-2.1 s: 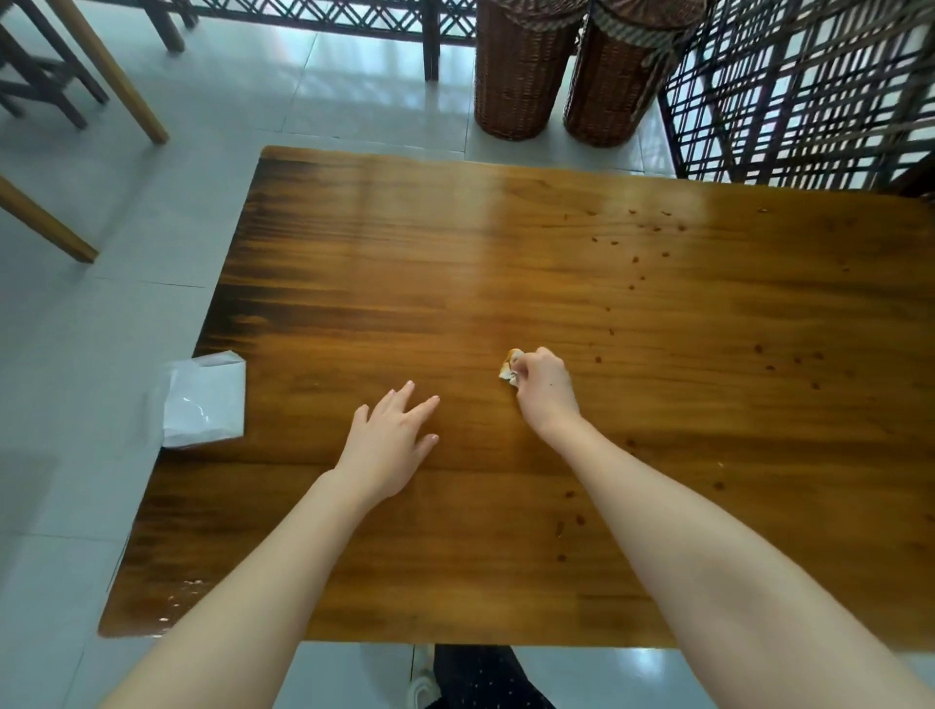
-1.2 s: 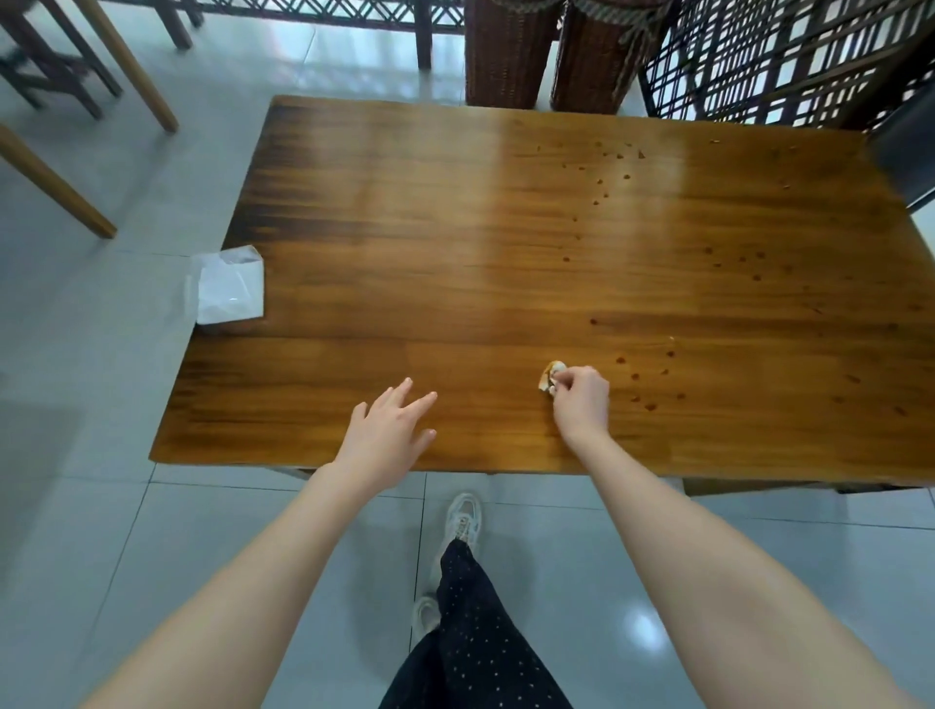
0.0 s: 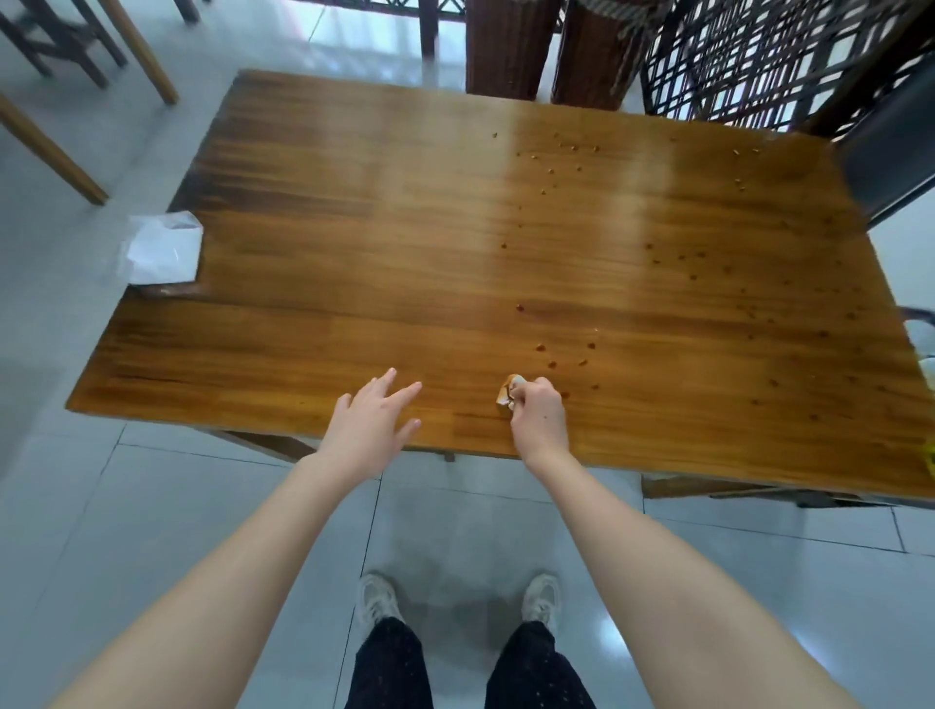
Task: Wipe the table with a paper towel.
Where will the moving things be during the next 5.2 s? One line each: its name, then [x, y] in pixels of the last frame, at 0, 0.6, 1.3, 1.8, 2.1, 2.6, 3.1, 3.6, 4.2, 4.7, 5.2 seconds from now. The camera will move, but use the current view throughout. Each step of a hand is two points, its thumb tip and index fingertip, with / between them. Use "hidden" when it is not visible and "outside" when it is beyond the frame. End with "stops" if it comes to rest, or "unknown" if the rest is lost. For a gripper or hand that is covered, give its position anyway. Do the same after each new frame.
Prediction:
crumpled stained paper towel: [510, 390] [565, 386] [587, 363] [529, 372] [527, 374] [517, 357] [579, 336] [540, 305] [539, 294] [526, 309] [659, 328]
left hand: [419, 415]/[418, 375] [515, 431]/[501, 393] [497, 375]/[488, 342] [499, 357]/[490, 324] [498, 348]/[491, 314] [491, 343]/[484, 311] [498, 335]/[493, 305] [469, 321]/[464, 292] [461, 315]/[456, 286] [472, 309]/[466, 281] [584, 328]/[580, 296]
right hand: [526, 396]/[511, 398] [580, 388]/[565, 391] [595, 363]/[589, 367] [536, 373]/[532, 354] [541, 372]/[531, 368] [530, 356]/[522, 350] [588, 336]/[584, 335] [551, 299]/[548, 299] [547, 289]/[546, 286] [537, 304]/[533, 302] [672, 327]/[668, 320]

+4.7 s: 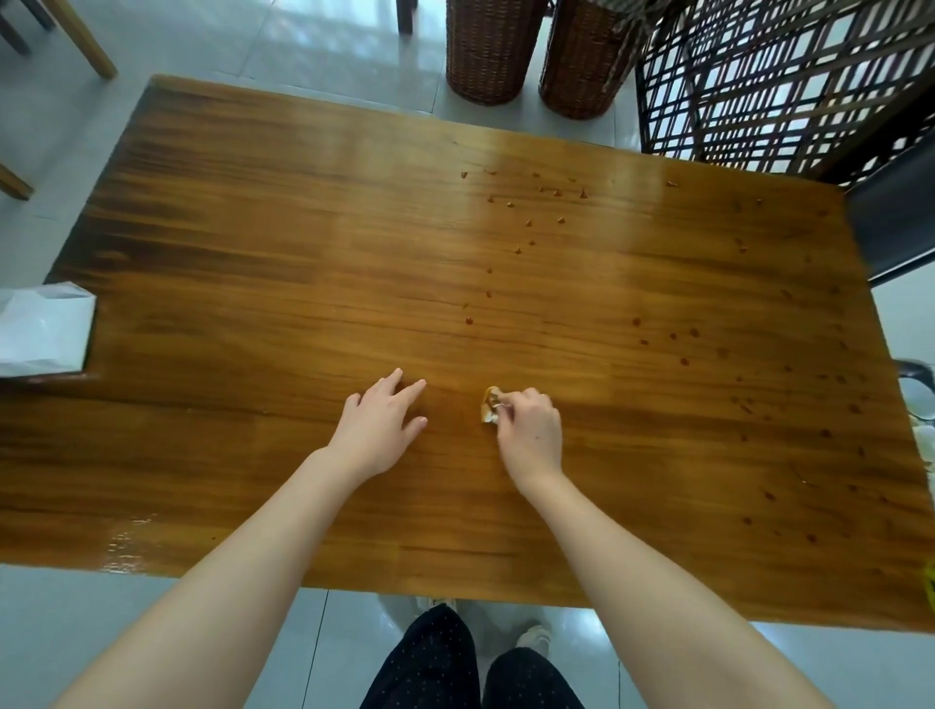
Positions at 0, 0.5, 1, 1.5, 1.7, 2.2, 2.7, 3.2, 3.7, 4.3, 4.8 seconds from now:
crumpled stained paper towel: [491, 405] [644, 444] [884, 507] outside outside hidden hidden hidden hidden hidden hidden
left hand: [425, 413]/[421, 372] [556, 448]/[554, 401] [801, 500]/[788, 450] outside outside outside [780, 494]/[757, 433] [446, 553]/[417, 487] [160, 533]/[127, 486] outside outside
right hand: [503, 402]/[500, 394] [659, 446]/[654, 432] [910, 512]/[893, 497] outside outside outside [882, 472]/[859, 452] [564, 496]/[542, 468] [283, 430]/[259, 417] [40, 361]/[27, 350] outside/[2, 330]

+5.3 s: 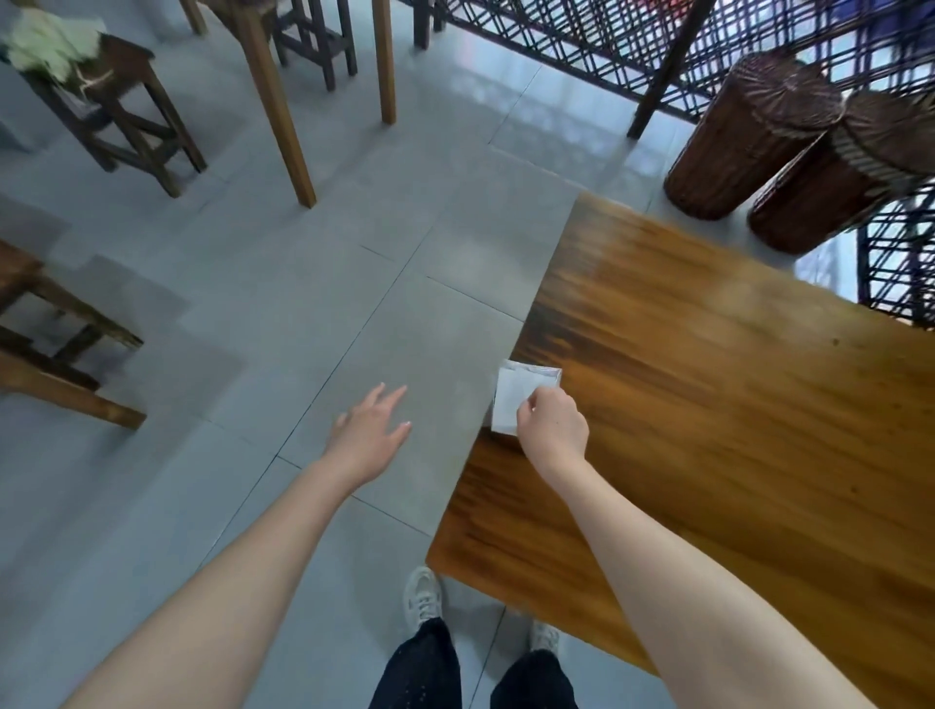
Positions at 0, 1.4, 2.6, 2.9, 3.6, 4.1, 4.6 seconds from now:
plastic pack of paper towels: [522, 395] [512, 421] [505, 412] [517, 400] [514, 390] [517, 387] [503, 386]
clean white paper towel: hidden hidden [574, 396] [647, 402] [733, 486] [691, 486] [660, 492]
left hand: [407, 418]/[401, 380] [492, 463]/[493, 420] [500, 460]/[498, 420] [499, 449]/[496, 407] [501, 444]/[520, 395] [551, 463]/[562, 418] [594, 497]/[594, 450]
right hand: [533, 399]/[531, 415] [546, 411]/[543, 412] [628, 365]/[623, 383] [692, 389]/[684, 407] [771, 467]/[771, 479] [696, 496]/[697, 494] [670, 509]/[662, 469]

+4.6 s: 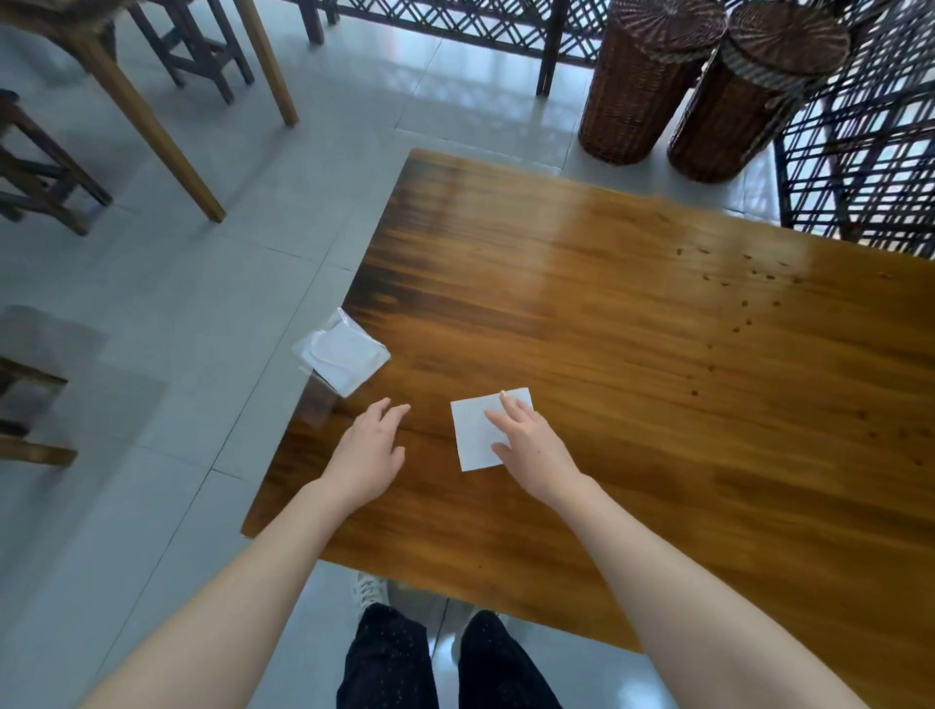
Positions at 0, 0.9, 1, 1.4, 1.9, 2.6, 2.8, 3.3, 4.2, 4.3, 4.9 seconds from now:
clean white paper towel: [486, 427] [497, 397] [491, 388] [481, 323] [469, 341] [434, 309] [432, 314] [491, 267] [455, 270] [453, 270] [451, 239]
left hand: [404, 441]/[406, 396] [427, 391]/[427, 355] [425, 384]/[426, 349] [411, 359]/[415, 326] [412, 356]/[415, 325] [397, 371]/[397, 336] [397, 372]/[396, 335] [378, 324]/[380, 288] [422, 313]/[425, 281] [426, 313]/[430, 280] [430, 292]/[432, 262]
right hand: [497, 441]/[488, 404] [499, 413]/[490, 375] [495, 406]/[483, 369] [497, 335]/[473, 298] [475, 359]/[463, 322] [447, 325]/[421, 296] [440, 334]/[420, 311] [509, 274]/[485, 251] [464, 279]/[449, 256] [466, 283]/[445, 256] [462, 243]/[449, 225]

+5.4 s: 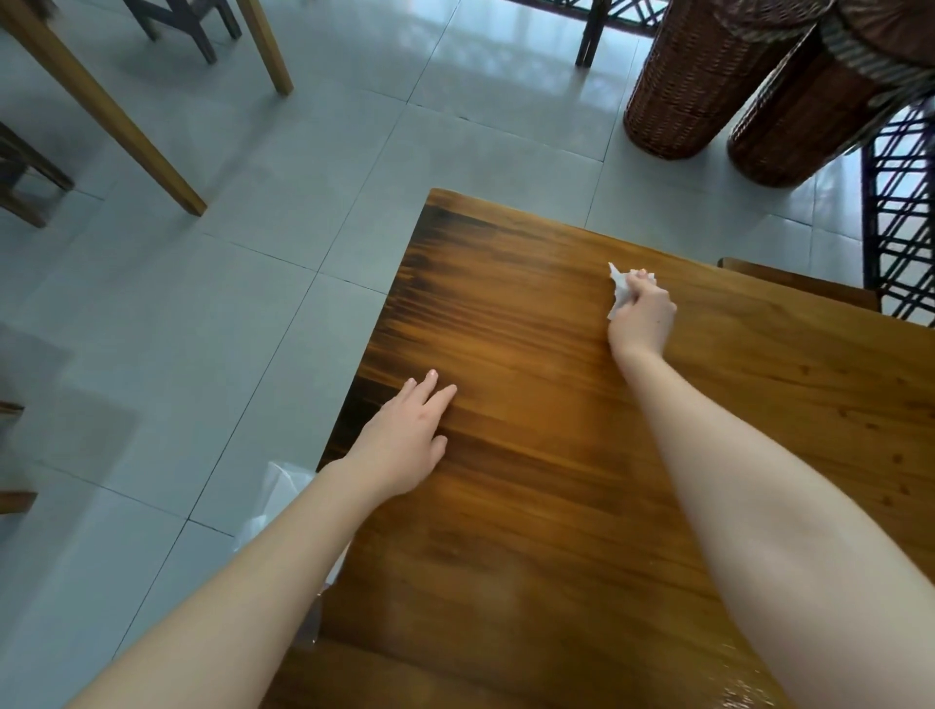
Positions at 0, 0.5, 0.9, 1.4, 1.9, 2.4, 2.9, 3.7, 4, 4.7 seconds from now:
clean white paper towel: [622, 289] [544, 395] [567, 430] [606, 549] [571, 691] outside outside outside outside [809, 647]
left hand: [449, 429]/[454, 374] [457, 435]/[461, 381] [463, 486]/[472, 428] [478, 601]/[486, 535] outside/[502, 633] outside/[513, 683] outside outside outside/[682, 673] [716, 692]/[711, 616]
right hand: [637, 304]/[638, 274] [572, 410]/[543, 381] [585, 452]/[566, 416] [632, 577]/[605, 534] outside/[564, 666] outside/[606, 705] outside outside outside [825, 658]/[802, 648]

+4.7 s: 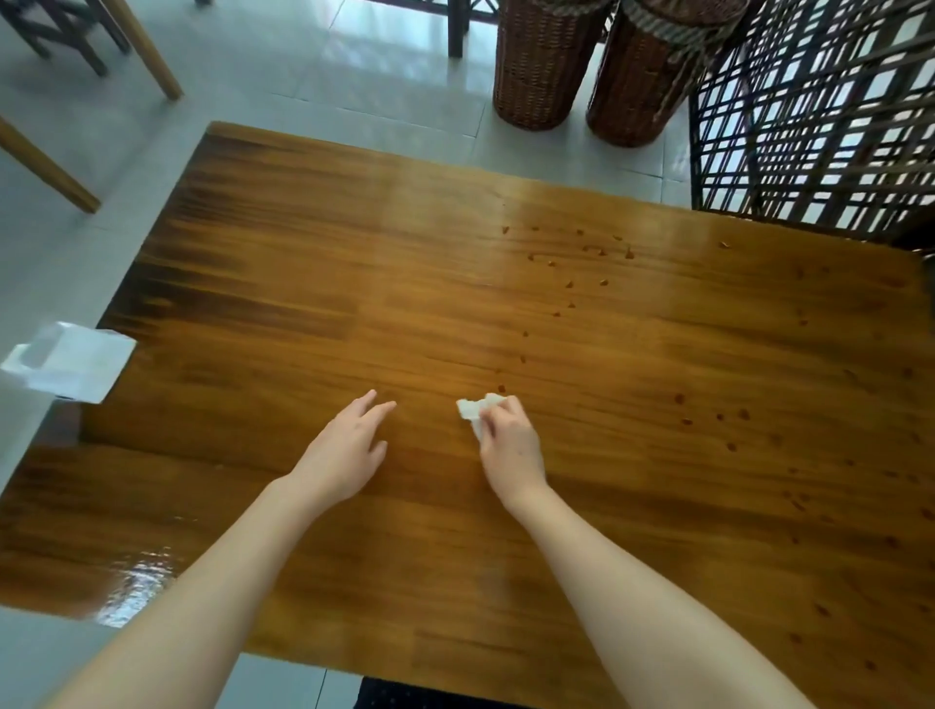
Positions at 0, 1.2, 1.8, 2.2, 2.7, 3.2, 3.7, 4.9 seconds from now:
clean white paper towel: [479, 412] [564, 336] [584, 313] [535, 303] [543, 268] [580, 256] [529, 232] [484, 220]
left hand: [386, 436]/[393, 391] [412, 367]/[427, 332] [436, 339]/[450, 306] [465, 325]/[471, 281] [459, 325]/[476, 271] [450, 328]/[477, 271] stops
right hand: [485, 415]/[480, 417] [577, 333]/[572, 337] [591, 312]/[583, 317] [546, 311]/[539, 308] [552, 276]/[543, 277] [587, 259]/[583, 261] [536, 237]/[530, 240] [498, 229]/[490, 225]

